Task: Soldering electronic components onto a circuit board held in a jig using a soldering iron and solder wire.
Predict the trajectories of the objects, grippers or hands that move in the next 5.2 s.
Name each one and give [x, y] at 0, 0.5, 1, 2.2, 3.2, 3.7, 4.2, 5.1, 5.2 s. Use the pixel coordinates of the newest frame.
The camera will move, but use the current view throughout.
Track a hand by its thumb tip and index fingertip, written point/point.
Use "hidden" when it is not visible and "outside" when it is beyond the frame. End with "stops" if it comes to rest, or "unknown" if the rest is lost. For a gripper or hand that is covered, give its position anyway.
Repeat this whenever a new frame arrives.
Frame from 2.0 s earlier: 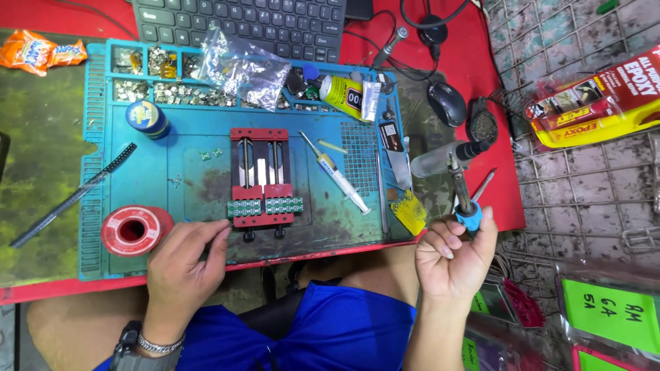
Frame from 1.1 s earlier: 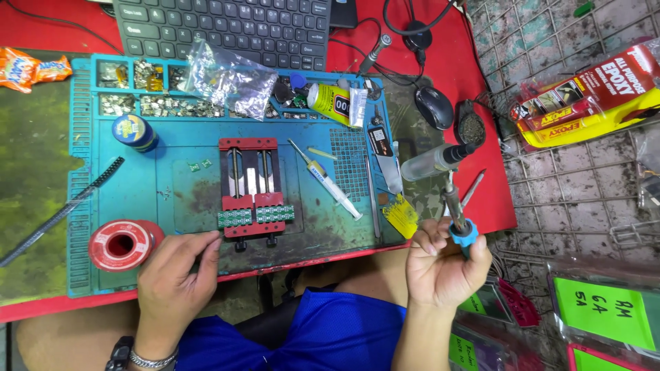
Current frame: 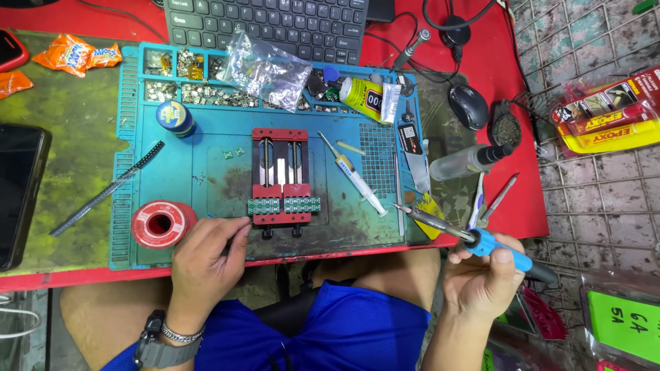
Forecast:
blue-handled soldering iron: [480, 242] [449, 229] [444, 227] [456, 242] [444, 224] [410, 217] [404, 210] stops
right hand: [499, 250]/[497, 240] [470, 234]/[450, 229] [461, 232]/[438, 225] [469, 255]/[481, 231] [472, 222]/[446, 222] [426, 215]/[425, 211] [416, 206]/[419, 206] stops

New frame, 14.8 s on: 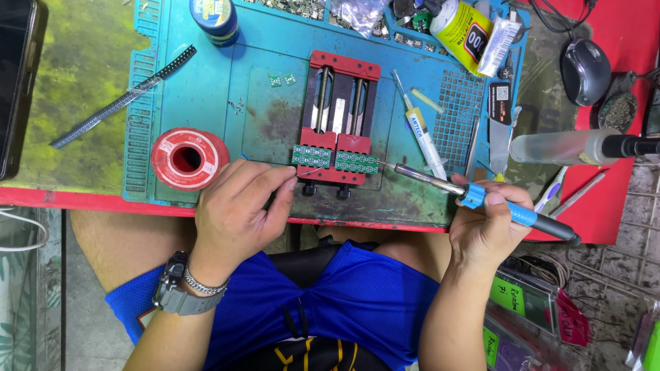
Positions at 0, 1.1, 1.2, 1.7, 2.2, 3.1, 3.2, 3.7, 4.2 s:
blue-handled soldering iron: [473, 197] outside outside outside outside outside stops
purple and white toothbrush: [554, 188] [554, 188] [554, 188] [554, 188] [554, 188] [554, 188] [554, 188] [559, 192] [549, 204]
left hand: [290, 176]/[295, 173] [294, 180]/[293, 168] [293, 180]/[292, 169] [292, 180]/[289, 167] [294, 180]/[295, 173] [309, 189]/[307, 174] [311, 191]/[307, 174] [323, 191]/[291, 133] [328, 181]/[305, 139]
right hand: [494, 193]/[497, 194] outside outside outside outside [502, 190]/[504, 184] [500, 195]/[502, 187] [544, 199]/[567, 193] [448, 190]/[461, 186]

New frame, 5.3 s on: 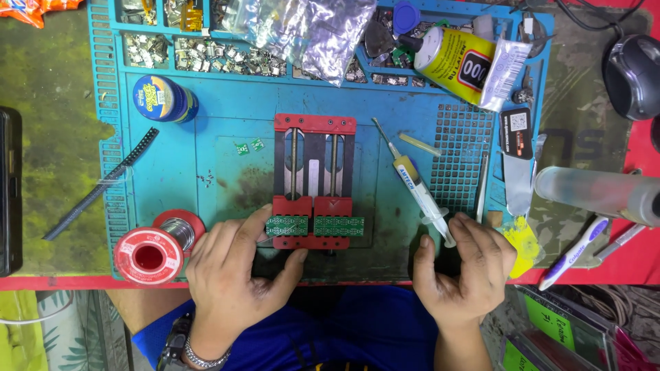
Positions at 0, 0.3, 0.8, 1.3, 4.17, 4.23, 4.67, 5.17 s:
short thin piece of wire: hidden hidden hidden hidden hidden hidden outside [334, 364]
left hand: [300, 246]/[271, 209] [301, 248]/[267, 208] [283, 296]/[267, 282] unknown
right hand: [429, 237]/[453, 224] [432, 238]/[457, 224] [432, 256]/[457, 245] [437, 254]/[456, 242] unknown

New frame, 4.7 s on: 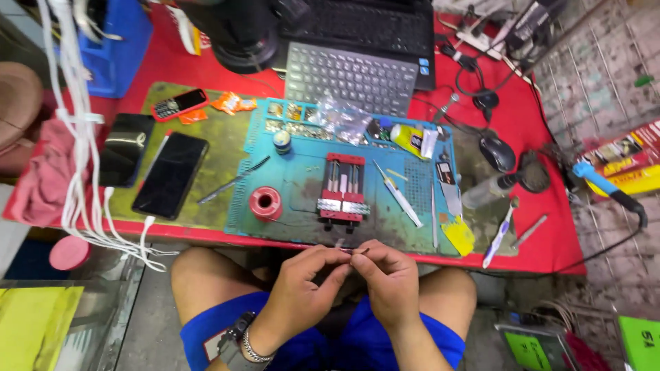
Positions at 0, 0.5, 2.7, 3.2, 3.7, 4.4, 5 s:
short thin piece of wire: [351, 250] [357, 265] hidden [294, 242] [295, 247] [336, 247] [330, 279]
blue-handled scissors: hidden hidden hidden hidden [344, 271] [344, 283] [339, 308]

